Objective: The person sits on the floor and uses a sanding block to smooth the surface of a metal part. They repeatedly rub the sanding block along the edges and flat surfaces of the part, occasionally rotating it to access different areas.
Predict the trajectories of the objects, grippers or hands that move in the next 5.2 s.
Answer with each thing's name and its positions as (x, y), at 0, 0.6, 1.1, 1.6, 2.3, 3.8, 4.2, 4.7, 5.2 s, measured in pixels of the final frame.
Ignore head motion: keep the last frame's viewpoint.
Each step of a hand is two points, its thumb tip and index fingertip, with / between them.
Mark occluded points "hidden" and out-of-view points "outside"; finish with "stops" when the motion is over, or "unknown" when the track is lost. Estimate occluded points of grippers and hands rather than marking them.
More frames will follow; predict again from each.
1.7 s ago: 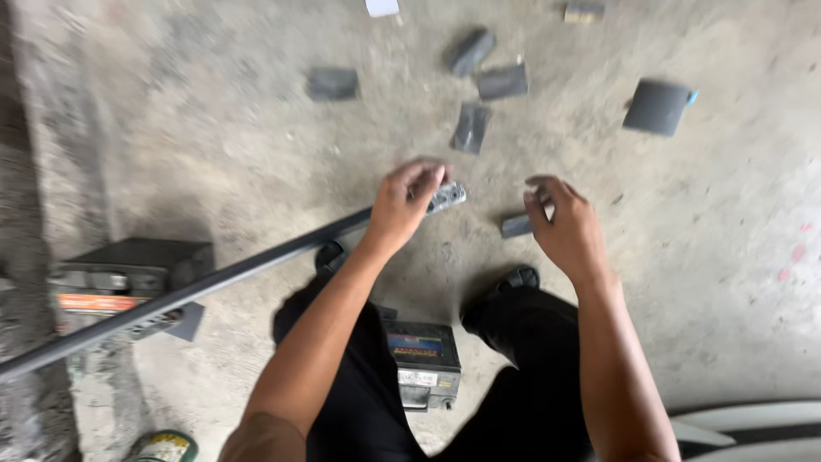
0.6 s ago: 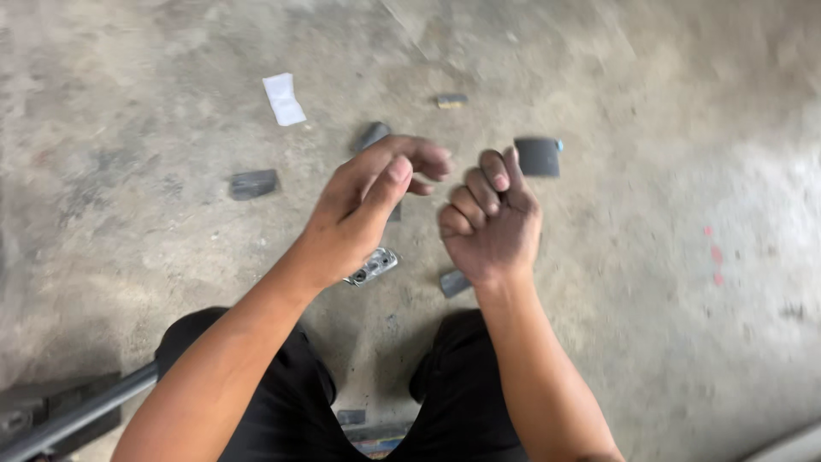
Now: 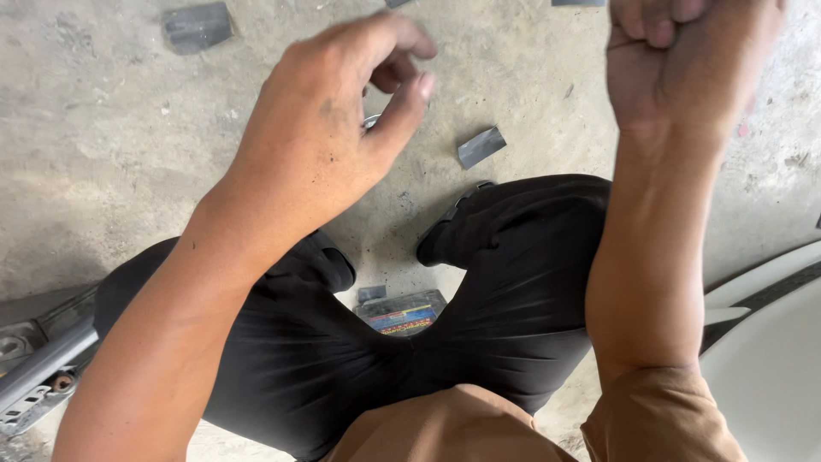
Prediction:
dark gray sandpaper sheet: (481, 146) (481, 146) (502, 56) outside outside (360, 36) outside outside outside
left hand: (417, 93)/(415, 71) (401, 49)/(390, 31) (457, 4)/outside outside outside outside outside outside outside
right hand: outside/(698, 0) (470, 118)/(469, 78) (496, 21)/(494, 27) outside outside outside outside outside outside

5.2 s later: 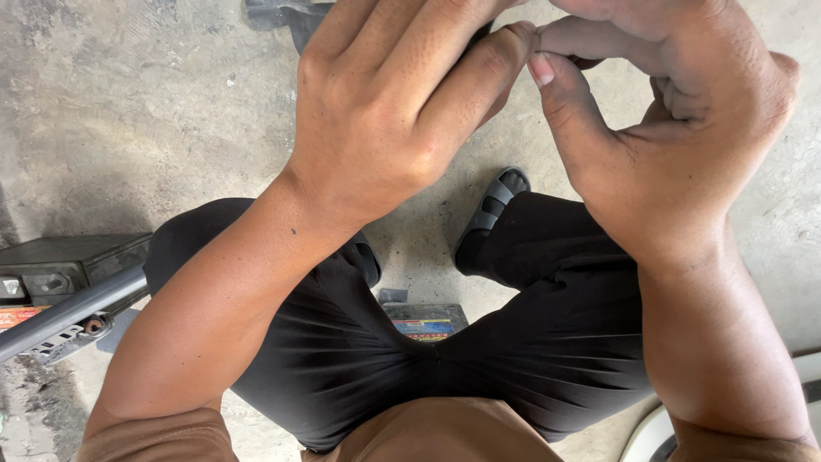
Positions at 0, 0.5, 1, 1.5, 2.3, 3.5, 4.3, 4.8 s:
dark gray sandpaper sheet: (475, 38) (454, 66) (432, 95) (407, 128) (420, 160) (445, 141) (414, 120) (183, 51)
left hand: (484, 55)/(485, 54) (487, 46)/(479, 54) (496, 34)/(493, 50) (504, 47)/(525, 24) (513, 48)/(533, 53) (511, 55)/(520, 60) (490, 80)/(502, 53) (244, 17)/(250, 27)
right hand: (571, 74)/(593, 27) (560, 70)/(581, 8) (552, 57)/(597, 13) (584, 43)/outside (569, 87)/outside (567, 82)/outside (604, 48)/outside outside

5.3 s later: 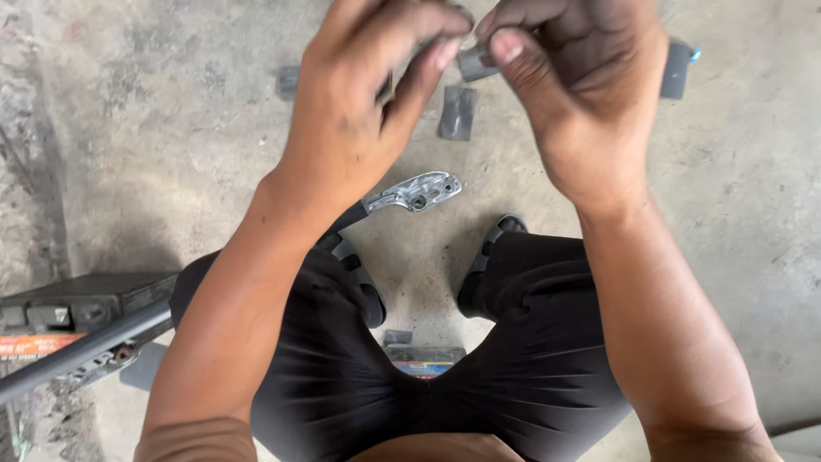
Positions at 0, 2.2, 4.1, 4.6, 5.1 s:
long black rail with metal end bracket: (148, 317) (148, 317) (148, 317) (196, 297) (224, 255)
dark gray sandpaper sheet: (384, 90) (289, 90) hidden hidden hidden
left hand: (446, 50)/(441, 39) (431, 73)/(429, 86) unknown
right hand: (498, 40)/(518, 21) (493, 81)/(492, 97) unknown

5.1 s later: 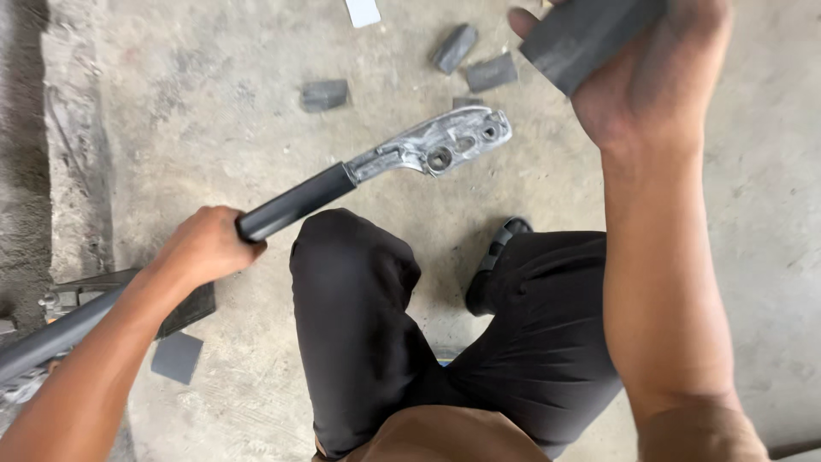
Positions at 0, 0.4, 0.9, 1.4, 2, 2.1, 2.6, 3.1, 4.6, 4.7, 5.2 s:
long black rail with metal end bracket: (254, 226) (261, 288) (300, 357) (340, 332) (401, 323) (366, 338) (375, 361) (356, 365) (387, 333) (390, 332) (387, 309)
dark gray sandpaper sheet: hidden outside (694, 292) (774, 347) (772, 357) (770, 358) (801, 402) (799, 419) (694, 216) (691, 218) (767, 199)
left hand: (264, 247)/(252, 244) (219, 343)/(201, 348) (240, 399)/(239, 357) (305, 365)/(302, 320) (420, 361)/(418, 302) (461, 356)/(454, 306) (499, 369)/(481, 343) (492, 351)/(459, 312) (488, 264)/(459, 317) (486, 251)/(455, 327) (449, 263)/(458, 312)

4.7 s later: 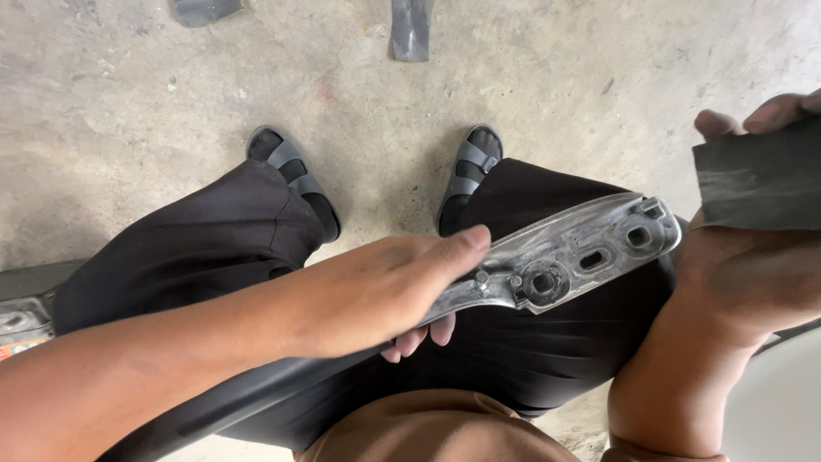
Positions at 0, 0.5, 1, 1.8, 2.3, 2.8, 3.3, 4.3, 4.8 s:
long black rail with metal end bracket: (359, 353) (352, 329) (338, 331) (323, 356) (322, 359) (338, 361) (347, 364) (346, 361) (342, 353)
dark gray sandpaper sheet: (766, 177) outside outside (769, 140) outside outside outside outside outside
left hand: (475, 236)/(439, 326) (426, 258)/(442, 308) (426, 234)/(425, 289) (448, 250)/(426, 347) (453, 251)/(430, 345) (451, 252)/(439, 346) (459, 259)/(444, 350) (462, 258)/(446, 345) (480, 255)/(457, 333)
right hand: outside/(803, 102) outside outside outside/(757, 127) outside/(744, 123) outside outside outside outside

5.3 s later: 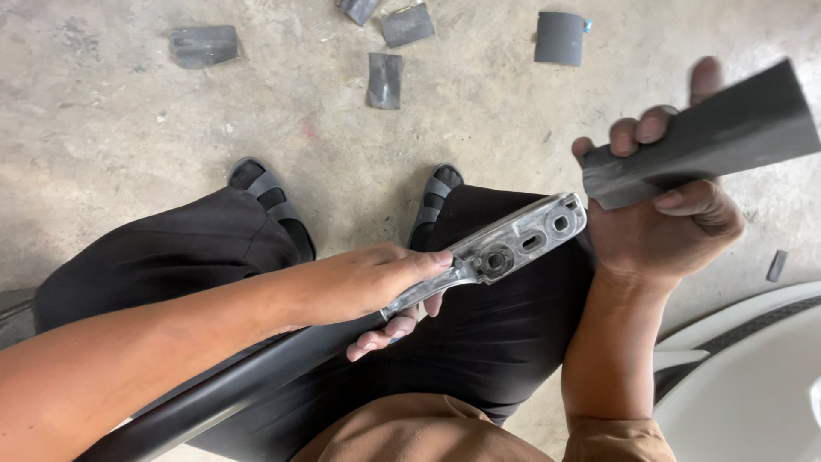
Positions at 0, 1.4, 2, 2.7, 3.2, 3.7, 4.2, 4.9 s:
long black rail with metal end bracket: (333, 340) (322, 322) (329, 335) (333, 335) (336, 340) (336, 348) (334, 351) (331, 354)
dark gray sandpaper sheet: (703, 139) (644, 191) (520, 285) (509, 272) (505, 276) (500, 274) (490, 272) (522, 249)
left hand: (447, 253)/(423, 323) (436, 233)/(423, 300) (434, 233)/(420, 314) (427, 230)/(422, 315) (426, 244)/(414, 324) (428, 254)/(413, 331) (430, 258)/(410, 335) (438, 255)/(419, 330)
right hand: (668, 200)/(693, 89) (697, 211)/(659, 175) (494, 282)/(499, 254) (544, 298)/(506, 263) (529, 285)/(499, 264) (520, 295)/(500, 282) (504, 274)/(495, 277) (515, 310)/(499, 288)

